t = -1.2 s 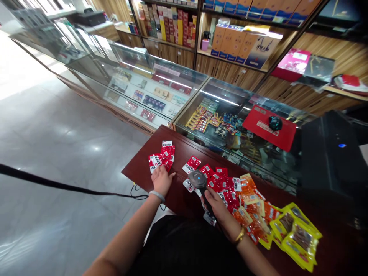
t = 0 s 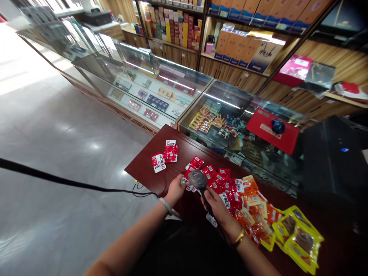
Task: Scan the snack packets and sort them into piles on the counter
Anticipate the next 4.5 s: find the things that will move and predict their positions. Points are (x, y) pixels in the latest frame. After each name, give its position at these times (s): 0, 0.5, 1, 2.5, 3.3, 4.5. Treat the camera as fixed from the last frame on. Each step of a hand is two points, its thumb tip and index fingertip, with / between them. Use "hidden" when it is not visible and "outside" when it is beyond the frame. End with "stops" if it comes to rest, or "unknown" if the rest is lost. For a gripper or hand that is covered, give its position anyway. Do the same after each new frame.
black handheld barcode scanner: (198, 180) (195, 181) (200, 179) (199, 181) (207, 178) (202, 180)
red and white snack packet: (187, 182) hidden hidden (186, 199) stops
red and white snack packet: (167, 156) (163, 157) (187, 169) (187, 170) hidden hidden
red and white snack packet: (158, 163) (158, 163) (158, 163) (187, 182) (196, 180) hidden
red and white snack packet: (173, 155) (173, 155) (173, 155) (173, 155) (184, 150) (186, 170)
left hand: (189, 184)/(188, 181) (170, 159)/(165, 153) (186, 171)/(182, 166) (185, 180)/(181, 177) (181, 148)/(175, 143) (179, 168)/(176, 170)
right hand: (205, 191)/(200, 187) (203, 191)/(198, 190) (208, 190)/(203, 186) (207, 193)/(202, 189) (214, 188)/(208, 185) (211, 191)/(205, 187)

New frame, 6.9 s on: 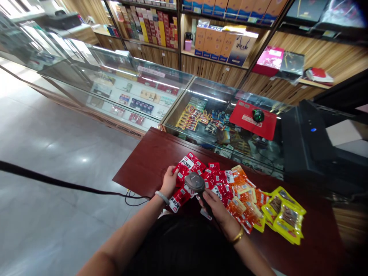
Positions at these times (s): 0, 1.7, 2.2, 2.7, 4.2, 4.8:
black handheld barcode scanner: (195, 182) (196, 215) (204, 233) hidden (190, 170) (174, 168)
red and white snack packet: (179, 199) (181, 205) (179, 217) (168, 212) (150, 161) (150, 161)
red and white snack packet: hidden hidden hidden hidden (178, 168) (163, 170)
left hand: (178, 169)/(178, 169) (184, 203)/(178, 197) (185, 210)/(181, 204) (174, 203)/(174, 199) (174, 174)/(173, 169) (162, 177)/(160, 173)
right hand: (203, 192)/(198, 190) (206, 230)/(207, 229) (216, 250)/(218, 247) unknown

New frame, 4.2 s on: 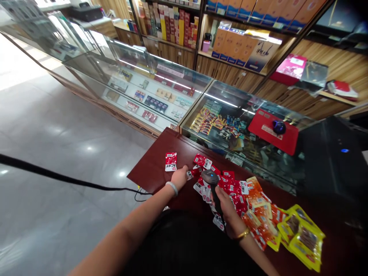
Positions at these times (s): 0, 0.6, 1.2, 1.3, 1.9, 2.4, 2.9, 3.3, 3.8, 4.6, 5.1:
black handheld barcode scanner: (210, 178) (193, 173) (206, 173) (210, 174) (210, 175) (194, 173) (205, 184) (211, 188) (201, 180) (221, 189) (207, 188)
red and white snack packet: (194, 172) (179, 173) (173, 155) stops
red and white snack packet: (203, 162) (203, 162) (203, 162) (203, 162) (199, 160) (183, 172) (174, 162) (170, 163) stops
red and white snack packet: hidden hidden hidden hidden hidden (202, 169) (202, 169) (203, 170) (187, 178) (173, 178) (173, 178)
red and white snack packet: hidden hidden hidden hidden hidden hidden hidden hidden hidden (203, 180) (192, 182)
left hand: (188, 178)/(187, 172) (177, 179)/(174, 176) (194, 158)/(188, 154) (203, 155)/(195, 152) (195, 163)/(192, 160) (182, 177)/(178, 174) (188, 168)/(183, 162) (198, 173)/(193, 167) (185, 181)/(180, 177) (202, 190)/(198, 180) (188, 184)/(188, 183)
right hand: (216, 187)/(214, 196) (199, 181)/(198, 187) (213, 182)/(211, 190) (217, 183)/(214, 191) (217, 183)/(214, 190) (201, 182)/(197, 187) (212, 195)/(208, 199) (218, 199)/(213, 202) (208, 190)/(203, 193) (227, 201)/(223, 208) (214, 199)/(209, 201)

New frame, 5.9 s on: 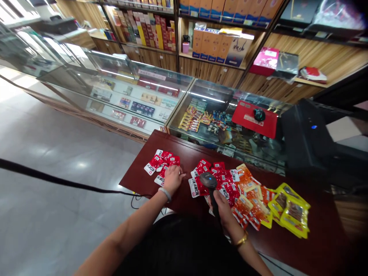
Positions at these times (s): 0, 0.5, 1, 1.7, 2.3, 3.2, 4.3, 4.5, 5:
black handheld barcode scanner: (208, 181) (212, 181) (204, 179) (200, 180) (188, 174) (203, 180) (209, 177) (204, 180) (193, 181)
red and white snack packet: (194, 185) (194, 183) (189, 188) (184, 192) (188, 189) (188, 189) (192, 186) (187, 180) (179, 176)
red and white snack packet: hidden hidden (187, 171) (187, 171) (172, 174) (174, 165) (175, 166) (175, 166) hidden
left hand: (183, 175)/(180, 173) (193, 184)/(190, 179) (186, 188)/(186, 182) (180, 194)/(180, 192) (170, 176)/(167, 180) (187, 178)/(184, 172) (193, 192)/(189, 182) (189, 186)/(183, 179) (180, 179)/(175, 174)
right hand: (214, 192)/(211, 199) (218, 191)/(215, 200) (210, 188)/(209, 195) (206, 189)/(205, 197) (196, 183)/(194, 190) (210, 190)/(207, 195) (216, 187)/(213, 194) (211, 190)/(207, 194) (200, 190)/(196, 191)

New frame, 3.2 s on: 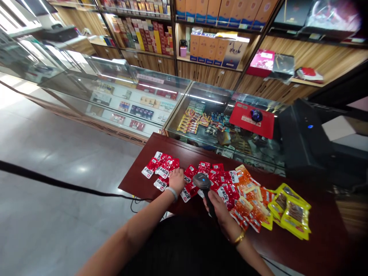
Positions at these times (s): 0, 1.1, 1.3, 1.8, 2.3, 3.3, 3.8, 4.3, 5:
black handheld barcode scanner: (202, 182) (208, 178) (202, 182) (191, 183) (207, 183) (200, 178) (191, 187) (213, 192) (221, 189)
red and white snack packet: (188, 192) (191, 188) (186, 182) (178, 178) (175, 163) (175, 165) hidden hidden hidden
red and white snack packet: hidden (203, 169) (203, 169) (203, 169) (203, 169) (187, 181) (171, 174) (167, 169) (167, 169)
left hand: (186, 181)/(183, 174) (193, 194)/(188, 184) (188, 188)/(182, 181) (179, 181)/(174, 176) (190, 169)/(185, 162) (185, 183)/(184, 181) (166, 177)/(166, 175) (191, 185)/(189, 180) (208, 195)/(200, 184)
right hand: (209, 192)/(206, 197) (214, 188)/(211, 196) (209, 192)/(205, 196) (198, 192)/(195, 194) (213, 194)/(209, 197) (207, 188)/(204, 193) (197, 199)/(197, 202) (219, 206)/(217, 212) (229, 201)/(226, 207)

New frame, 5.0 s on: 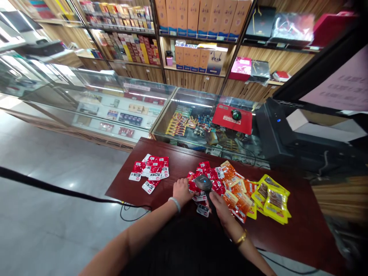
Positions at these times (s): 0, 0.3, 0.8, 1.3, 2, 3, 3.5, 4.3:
black handheld barcode scanner: (203, 183) (201, 185) (184, 186) (176, 188) (207, 190) (195, 188) (194, 193) (185, 189)
red and white snack packet: (193, 182) (190, 181) (174, 184) (141, 179) stops
red and white snack packet: hidden hidden hidden (184, 181) (190, 184) (177, 184) (181, 194) (164, 168)
left hand: (194, 193)/(187, 183) (189, 192)/(185, 186) (176, 190)/(170, 186) (145, 182)/(140, 183) (188, 187)/(188, 173) (177, 192)/(178, 186) (181, 192)/(179, 192) (160, 173)/(158, 173)
right hand: (209, 193)/(208, 200) (208, 195)/(205, 200) (190, 194)/(189, 197) (182, 197)/(181, 199) (213, 202)/(211, 210) (203, 199)/(201, 206) (201, 202)/(200, 208) (192, 197)/(191, 202)

